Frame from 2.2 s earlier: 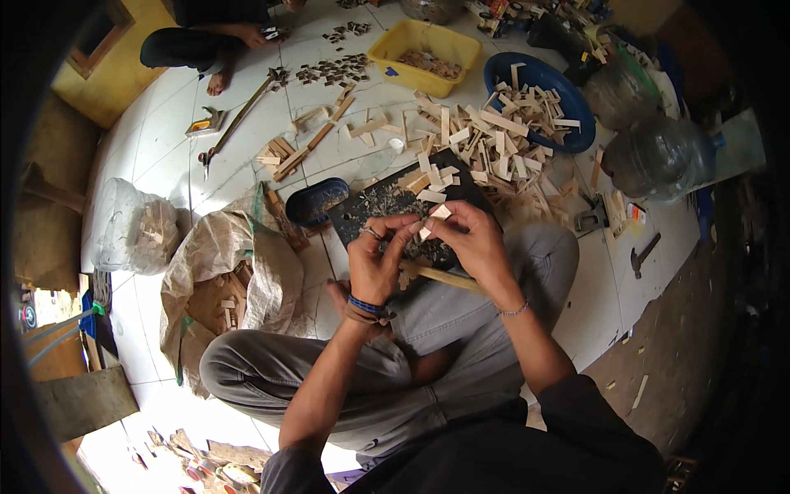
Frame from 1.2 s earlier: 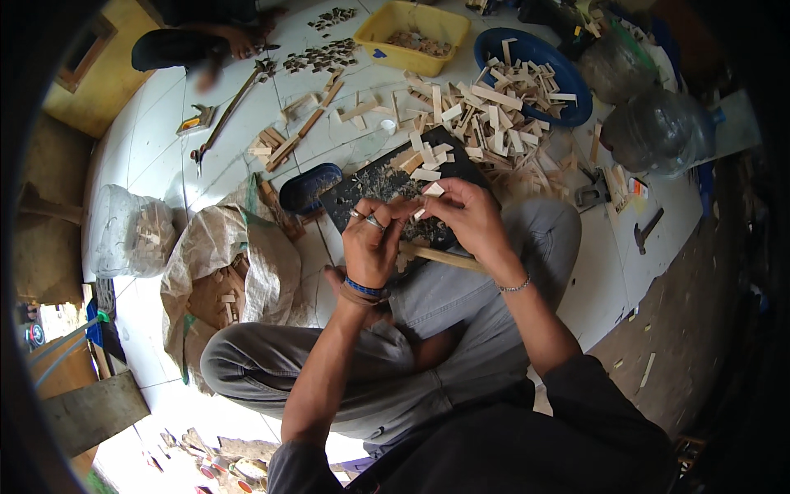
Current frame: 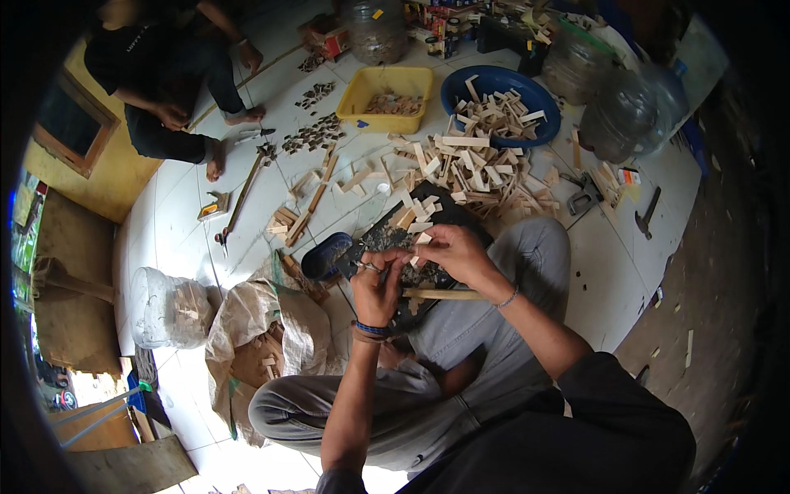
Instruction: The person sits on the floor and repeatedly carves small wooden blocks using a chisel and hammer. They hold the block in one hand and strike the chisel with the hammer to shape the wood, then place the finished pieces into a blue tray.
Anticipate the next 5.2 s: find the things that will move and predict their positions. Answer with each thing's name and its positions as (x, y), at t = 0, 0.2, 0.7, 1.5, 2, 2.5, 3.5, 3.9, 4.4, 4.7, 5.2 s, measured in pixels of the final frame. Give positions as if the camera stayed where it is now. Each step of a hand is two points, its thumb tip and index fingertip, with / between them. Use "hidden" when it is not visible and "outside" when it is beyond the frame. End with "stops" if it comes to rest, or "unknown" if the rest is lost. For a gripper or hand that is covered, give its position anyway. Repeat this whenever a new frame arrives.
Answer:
wooden-handled hammer with red grip: (442, 294) (442, 294) (442, 294) (492, 250) (448, 252) (447, 253) (468, 230) (448, 259) (438, 228) stops
left hand: (401, 259)/(400, 256) (402, 260)/(400, 257) (405, 263)/(399, 255) (412, 261)/(391, 249) (418, 261)/(400, 249) (418, 259)/(398, 246) (420, 260)/(405, 250) (420, 259)/(405, 249) (415, 266)/(409, 256) (416, 265)/(416, 252) (418, 270)/(421, 258)
right hand: (416, 248)/(415, 246) (415, 249)/(413, 248) (420, 239)/(417, 235) (520, 278)/(513, 255) (490, 281)/(465, 245) (491, 277)/(467, 245) (500, 268)/(481, 232) (493, 275)/(474, 240) (426, 243)/(435, 251) stops

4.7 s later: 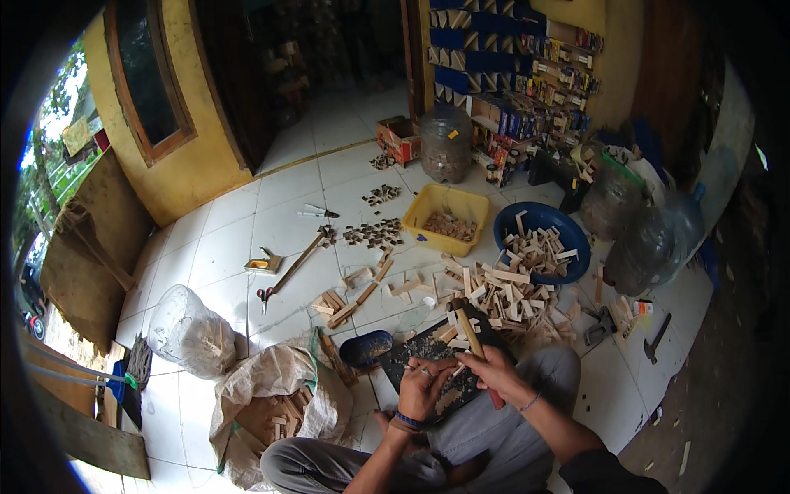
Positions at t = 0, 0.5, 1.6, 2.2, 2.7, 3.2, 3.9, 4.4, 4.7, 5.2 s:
wooden-handled hammer with red grip: (473, 340) (472, 343) (465, 341) (463, 338) (463, 339) (463, 340) (463, 340) (461, 340) (457, 340) (478, 332)
right hand: (461, 356)/(466, 365) (460, 356)/(465, 363) (459, 355)/(460, 360) (462, 352)/(464, 358) (463, 353)/(466, 358) (462, 351)/(465, 357) (462, 351)/(463, 357) (458, 353)/(461, 358) (453, 355)/(459, 360) (488, 352)/(488, 335)

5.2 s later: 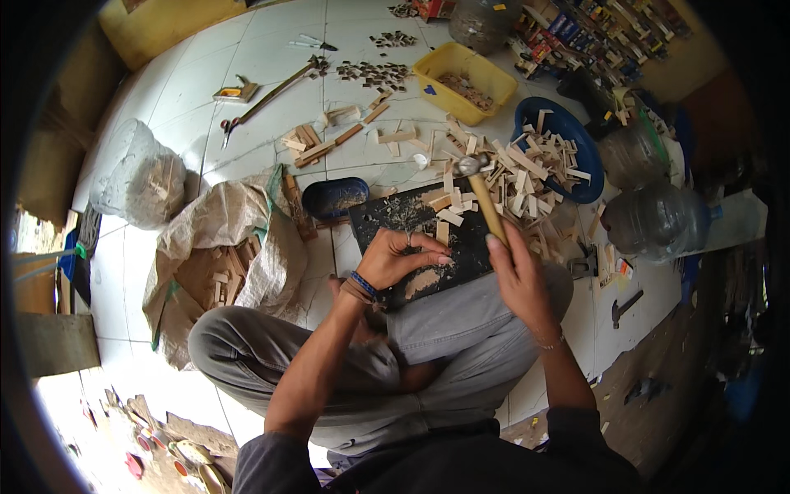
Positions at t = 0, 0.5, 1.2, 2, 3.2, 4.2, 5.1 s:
wooden-handled hammer with red grip: (489, 211) (482, 262) (504, 259) (492, 257) (489, 262) (494, 261) (529, 263)
small pale joined wooden piece: (442, 235) (445, 236) (447, 233) (441, 252) (445, 239) stops
left hand: (442, 260)/(445, 252) (446, 259)/(447, 250) (450, 258)/(452, 247) (454, 264)/(454, 243) (451, 256)/(450, 210) stops
right hand: (490, 241)/(492, 219) (508, 302)/(498, 266) (516, 302)/(509, 264) (510, 297)/(506, 261) (509, 305)/(500, 268) (504, 305)/(506, 271) (519, 298)/(531, 265)

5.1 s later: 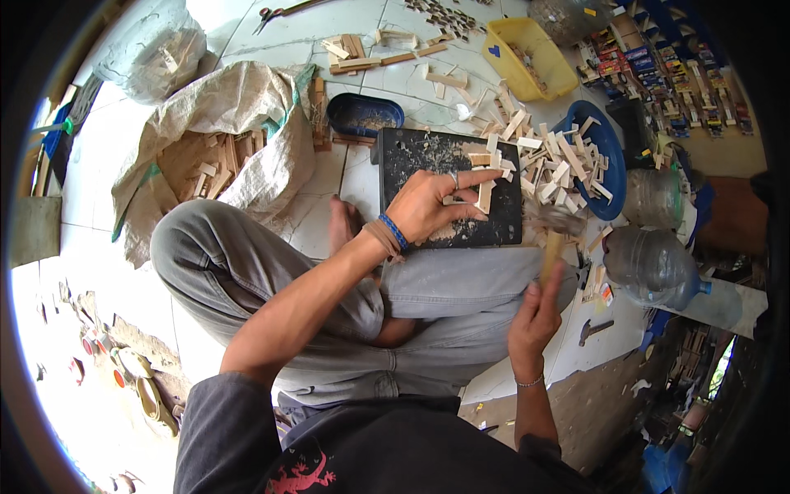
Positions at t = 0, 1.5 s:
wooden-handled hammer with red grip: (552, 253) (509, 198)
small pale joined wooden piece: (483, 198) (482, 219)
left hand: (479, 215)/(496, 167) (468, 229)/(474, 195)
right hand: (530, 284)/(556, 255) (498, 194)/(485, 207)

